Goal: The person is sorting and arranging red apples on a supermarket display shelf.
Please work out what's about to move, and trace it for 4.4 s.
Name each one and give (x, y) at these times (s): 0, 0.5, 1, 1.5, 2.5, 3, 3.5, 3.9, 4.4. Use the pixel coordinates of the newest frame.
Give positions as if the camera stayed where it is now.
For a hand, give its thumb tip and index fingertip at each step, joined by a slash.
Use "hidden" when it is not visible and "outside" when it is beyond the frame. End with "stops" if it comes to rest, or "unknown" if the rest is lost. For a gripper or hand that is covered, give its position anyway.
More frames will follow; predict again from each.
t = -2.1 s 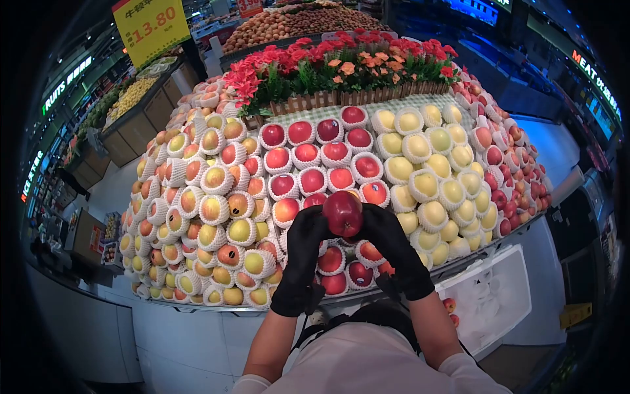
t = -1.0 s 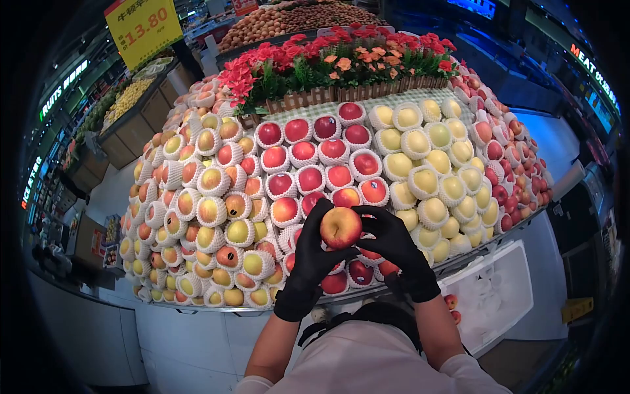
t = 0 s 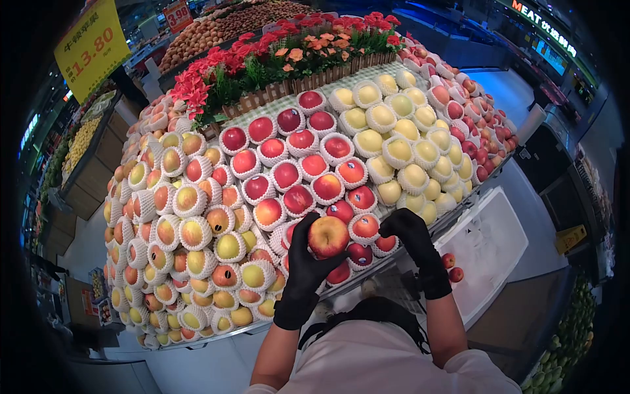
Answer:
dark red apple: (328, 237) (345, 250) (395, 249) (420, 246) (421, 246) (404, 247) (369, 259) (339, 268) (341, 256)
white foam net sleeve: hidden hidden hidden hidden (495, 241) (492, 222) (457, 208) (410, 216) (347, 220)
left hand: (347, 255)/(318, 217) (362, 269)/(342, 232) (403, 267)/(393, 231) (429, 260)/(417, 232) (430, 260)/(416, 232) (417, 262)/(399, 229) (386, 275)/(365, 241) (354, 286)/(333, 252) (353, 270)/(325, 236)
right hand: (391, 223)/(387, 224) (426, 261)/(428, 268) (466, 263)/(462, 269) (474, 257)/(477, 253) (488, 250)/(493, 248) (499, 229)/(498, 223) (463, 214)/(466, 203) (415, 220)/(417, 205) (363, 225)/(357, 205)

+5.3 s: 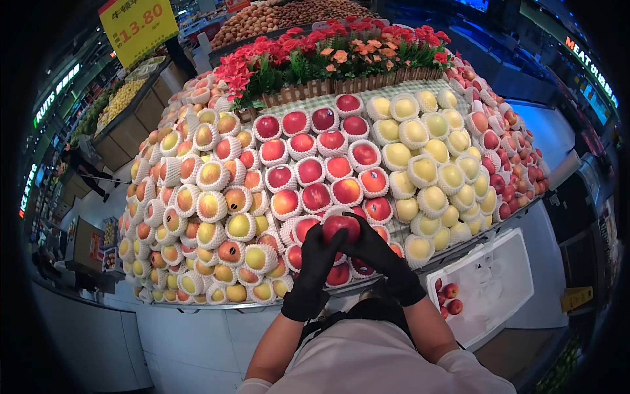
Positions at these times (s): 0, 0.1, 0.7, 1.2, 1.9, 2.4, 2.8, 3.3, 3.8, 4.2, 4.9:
dark red apple: (341, 230) (346, 229) (353, 235) (350, 235) (351, 230) (339, 229) (338, 234) (343, 237) (353, 245) (363, 241) (392, 232)
white foam net sleeve: (337, 212) (339, 212) (348, 213) (343, 219) (339, 222) (338, 222) (339, 228) (342, 231) (352, 238) (360, 235) (386, 227)
left hand: (340, 232)/(337, 227) (333, 229)/(333, 226) (329, 242)/(341, 213) (328, 250)/(341, 218) (348, 240)/(338, 211) (332, 230)/(339, 221) (341, 243)/(335, 222) (345, 246)/(335, 224) (357, 255)/(349, 228) (371, 253)/(357, 227) (397, 242)/(382, 216)
right hand: (338, 243)/(341, 215) (343, 240)/(346, 215) (349, 251)/(351, 218) (339, 248)/(347, 221) (342, 247)/(356, 213) (359, 234)/(365, 214) (359, 239)/(360, 224) (363, 242)/(364, 224) (361, 249)/(364, 229) (375, 238)/(379, 223) (409, 220)/(396, 210)

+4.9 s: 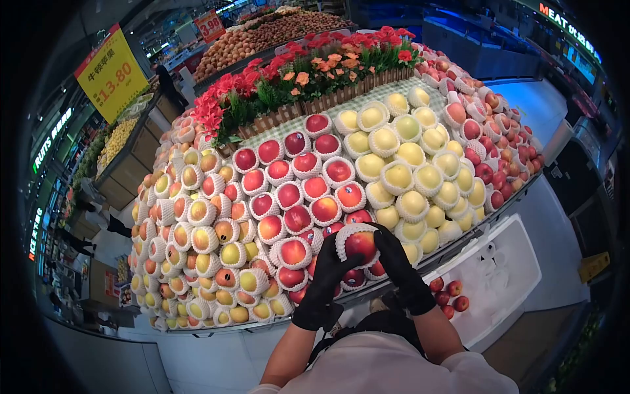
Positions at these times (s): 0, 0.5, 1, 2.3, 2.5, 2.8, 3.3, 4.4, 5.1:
dark red apple: (359, 246) (354, 232) (375, 224) (349, 247) (355, 242) (360, 231) (326, 245) (328, 239) (280, 224)
white foam net sleeve: (353, 242) (350, 232) (376, 226) (344, 248) (350, 244) (354, 232) (323, 246) (324, 240) (278, 224)
left hand: (362, 256)/(349, 232) (365, 243)/(338, 218) (382, 248)/(355, 214) (355, 253)/(342, 231) (320, 242)/(332, 235) (303, 256)/(286, 239) (306, 263)/(281, 235) (304, 264)/(275, 242) (296, 262)/(267, 242)
right hand: (376, 233)/(365, 224) (364, 234)/(362, 215) (367, 245)/(380, 213) (344, 270)/(346, 224) (347, 264)/(353, 219) (348, 250)/(356, 210) (327, 264)/(319, 226) (329, 256)/(322, 220) (287, 240)/(270, 209)

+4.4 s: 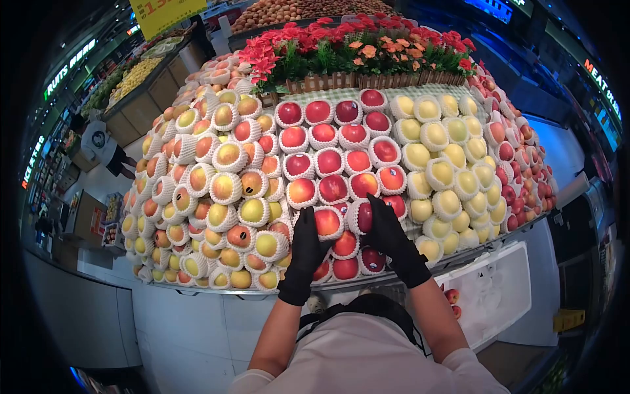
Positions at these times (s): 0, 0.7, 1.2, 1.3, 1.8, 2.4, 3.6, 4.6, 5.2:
dark red apple: (364, 217) (315, 189) stops
white foam net sleeve: (359, 217) (312, 190) (317, 190) stops
left hand: (338, 238)/(314, 207) (329, 234)/(301, 205) (329, 227)/(305, 201) (326, 227)/(302, 202) (327, 231)/(309, 210) (315, 241)/(302, 216) (378, 264)/(378, 248) (435, 281)/(437, 268) (428, 283)/(431, 271)
right hand: (365, 235)/(370, 195) (322, 208)/(313, 171) (327, 211)/(326, 174) (332, 207)/(332, 177) (381, 230)/(385, 235) (413, 248)/(415, 254) (463, 302)/(462, 301) (473, 296)/(471, 295) (447, 293)/(451, 297)

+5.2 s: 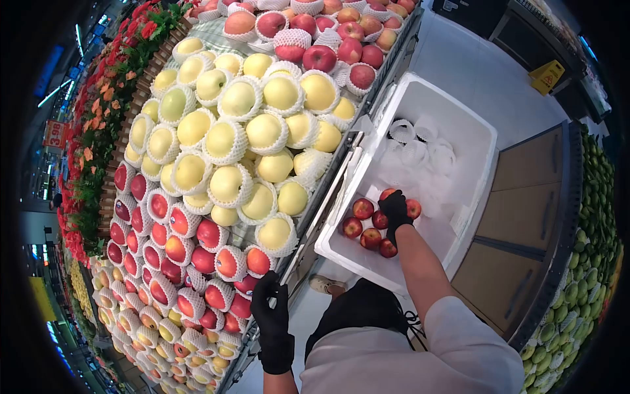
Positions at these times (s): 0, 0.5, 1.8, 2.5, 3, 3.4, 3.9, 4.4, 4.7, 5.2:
red-yellow apple: (389, 197) (391, 197) (279, 298) (268, 299) (271, 296) (257, 304) (232, 320) (220, 343) (215, 349) (195, 341)
white foam net sleeve: hidden hidden hidden (414, 159) (414, 159) (414, 163) (337, 187) (222, 290) (205, 307) (182, 320)
left hand: (283, 288)/(274, 276) (289, 290)/(280, 278) (303, 309)/(265, 283) (295, 307)/(250, 286) (297, 304)/(252, 283) (283, 310)/(237, 290) (256, 332)/(217, 305) (244, 358)/(197, 324) (232, 365)/(202, 332) (189, 348)/(191, 328)
right hand: (382, 200)/(391, 198) (379, 201)/(397, 195) (275, 325)/(278, 294) (396, 200)/(400, 191) (409, 184)/(413, 181) (411, 177)/(415, 174) (346, 204)/(342, 214) (231, 301)/(238, 307) (215, 323)/(223, 325) (211, 356)/(192, 327)

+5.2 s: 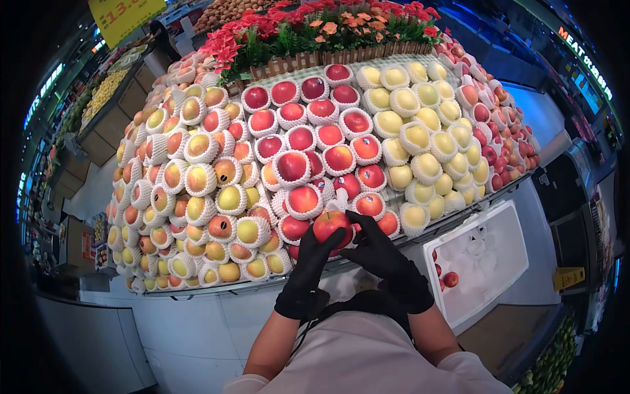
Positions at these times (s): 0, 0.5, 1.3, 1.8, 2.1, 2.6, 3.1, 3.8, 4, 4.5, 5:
red-yellow apple: (332, 230) (350, 212) (348, 154) (352, 175) (358, 175) (337, 198) (348, 179) (343, 179) (335, 187) (320, 186) (329, 194)
white foam net sleeve: (337, 204) (313, 211) (298, 193) (298, 187) (303, 182) (334, 165) (336, 161) (326, 166) (323, 175) (318, 180) (323, 185)
left hand: (336, 228)/(336, 217) (301, 230)/(303, 216) (287, 216)/(286, 201) (295, 208)/(288, 193) (303, 200)/(296, 182) (332, 207)/(324, 175) (333, 202)/(330, 172) (324, 193)/(312, 169) (334, 199)/(327, 177) (313, 194)/(314, 178) (337, 205)/(312, 177)
right hand: (340, 253)/(348, 216) (363, 211)/(345, 207) (334, 181)/(342, 161) (367, 173)/(346, 167) (360, 187)/(354, 163) (331, 220)/(338, 181) (333, 194)/(348, 169) (329, 200)/(344, 160) (329, 212)/(338, 169) (344, 189)/(347, 176) (349, 188)/(353, 178)

